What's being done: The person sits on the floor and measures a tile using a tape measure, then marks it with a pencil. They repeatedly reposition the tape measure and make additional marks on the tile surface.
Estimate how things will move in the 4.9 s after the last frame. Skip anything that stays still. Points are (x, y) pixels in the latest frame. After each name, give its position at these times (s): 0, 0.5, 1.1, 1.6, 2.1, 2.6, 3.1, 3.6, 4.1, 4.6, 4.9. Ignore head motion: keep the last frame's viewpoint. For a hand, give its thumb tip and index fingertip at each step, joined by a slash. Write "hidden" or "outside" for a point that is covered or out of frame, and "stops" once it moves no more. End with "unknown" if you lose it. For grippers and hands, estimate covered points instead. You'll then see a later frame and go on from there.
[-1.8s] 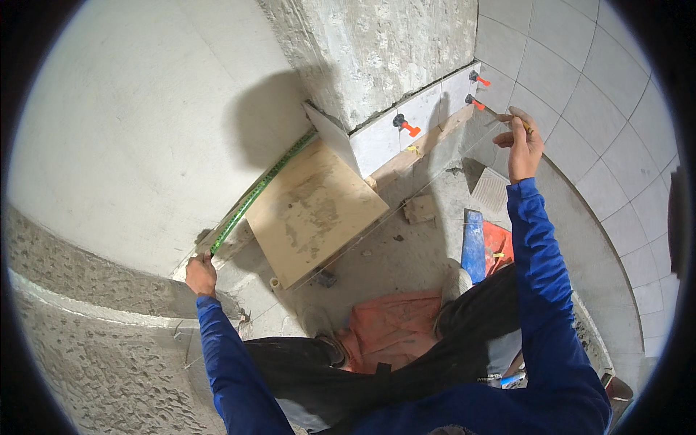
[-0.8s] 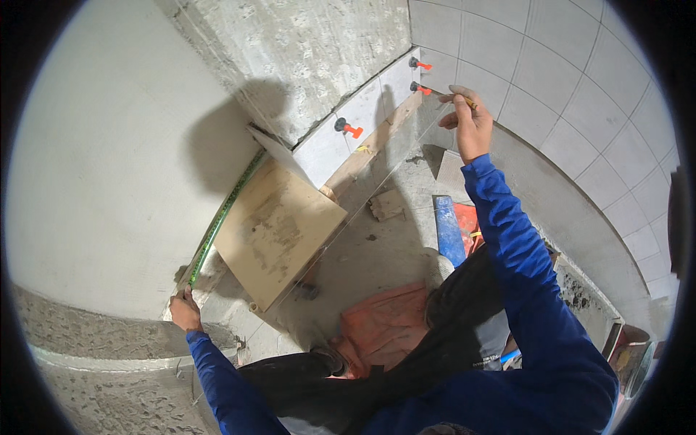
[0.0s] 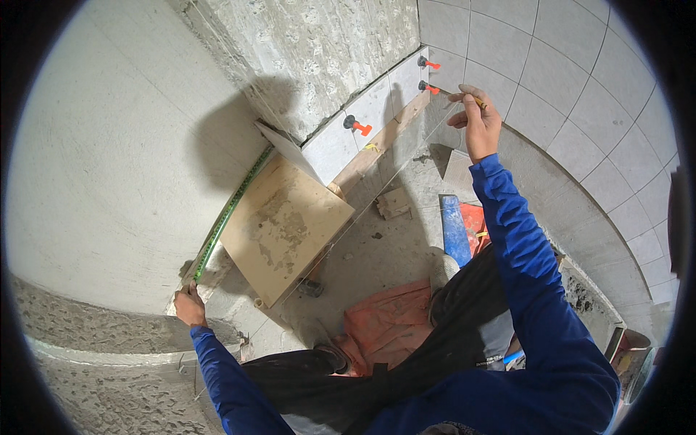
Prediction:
tape measure with green blade: (225, 215) (225, 215) (226, 215) (227, 215) (217, 238) (222, 257) (285, 231) (318, 199) (326, 186) (326, 178) (324, 185)
yellow pencil: (471, 99) (473, 100) (473, 100) (473, 100) (472, 98) (485, 101) (481, 100) (497, 105) (480, 103) (466, 101) (467, 103)
left hand: (193, 282)/(189, 286) (192, 283)/(189, 288) (192, 283)/(189, 289) (192, 284)/(190, 288) (176, 309)/(174, 312) (164, 332)/(162, 331) (208, 299)/(204, 297) (247, 266)/(243, 267) (267, 253)/(262, 255) (271, 245)/(265, 250) (270, 247)/(266, 250)

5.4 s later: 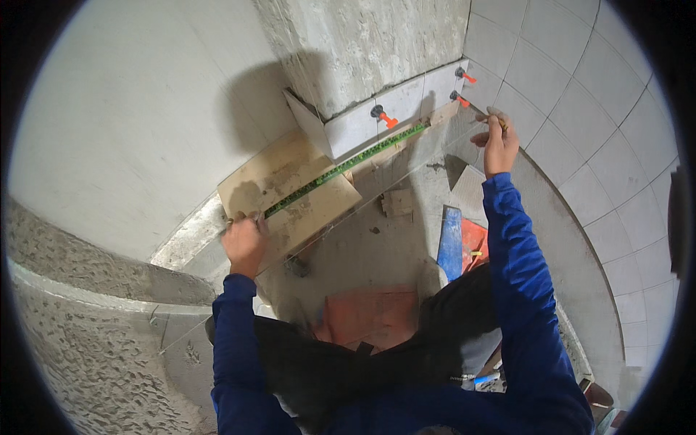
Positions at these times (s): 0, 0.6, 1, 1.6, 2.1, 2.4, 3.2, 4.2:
tape measure with green blade: (336, 172) (278, 193) (262, 216) (261, 233) (274, 243) (279, 250) (277, 227) (275, 228)
yellow pencil: (495, 121) (526, 131) (458, 133) (414, 142) (403, 157) (357, 177) (356, 182) (352, 182)
left hand: (259, 220)/(256, 218) (196, 252)/(194, 250) (182, 275)/(181, 278) (188, 283)/(187, 285) (188, 283)/(185, 284) (186, 290)/(182, 290) (188, 285)/(182, 288) (190, 289)/(187, 293)
right hand: (493, 117)/(487, 110) (518, 119)/(508, 111) (446, 130)/(440, 129) (404, 143)/(398, 144) (388, 160)/(383, 157) (361, 180)/(355, 174) (355, 184)/(351, 177) (356, 186)/(349, 176)

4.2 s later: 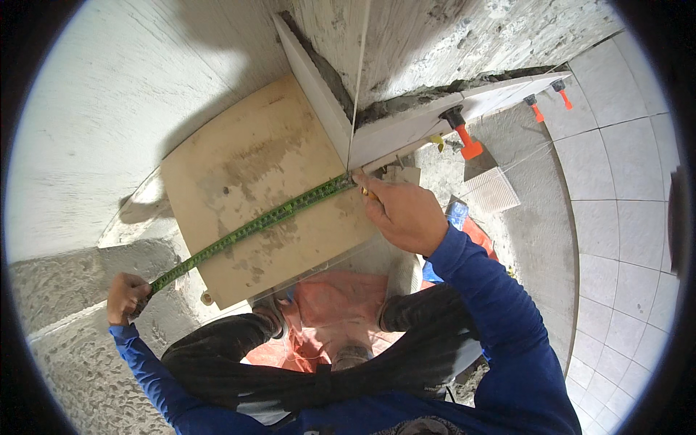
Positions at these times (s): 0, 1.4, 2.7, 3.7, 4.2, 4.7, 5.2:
tape measure with green blade: (242, 232) (237, 235) (230, 224) (224, 200) (224, 199) (222, 203) (263, 208)
yellow pencil: (364, 189) (366, 187) (352, 201) (382, 204) (403, 208) (418, 201) (394, 254)
left hand: (145, 290)/(143, 294) (147, 283)/(140, 288) (142, 274)/(136, 274) (145, 261)/(140, 259) (147, 259)/(143, 260) (150, 263)/(144, 262) (164, 261)/(157, 263)
right hand: (372, 202)/(361, 174) (375, 196)/(367, 181) (368, 219)/(364, 206) (396, 221)/(389, 209) (412, 225)/(400, 197) (427, 218)/(419, 196) (419, 259)/(415, 254)

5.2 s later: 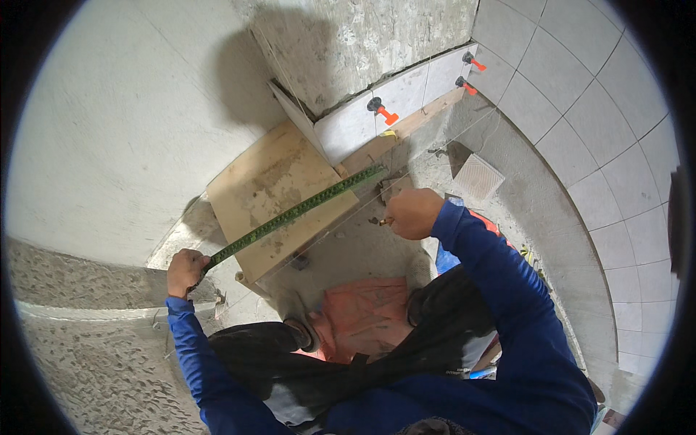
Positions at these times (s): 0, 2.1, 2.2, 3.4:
tape measure with green blade: (284, 219) (219, 178) (220, 178) (222, 171)
yellow pencil: (381, 222) (373, 225) (373, 224) (364, 207)
left hand: (207, 260)/(201, 265) (169, 230)/(167, 232) (169, 229)/(166, 231) (168, 220)/(166, 222)
right hand: (400, 220)/(399, 221) (386, 225)/(386, 224) (386, 225)/(386, 224) (354, 210)/(352, 199)

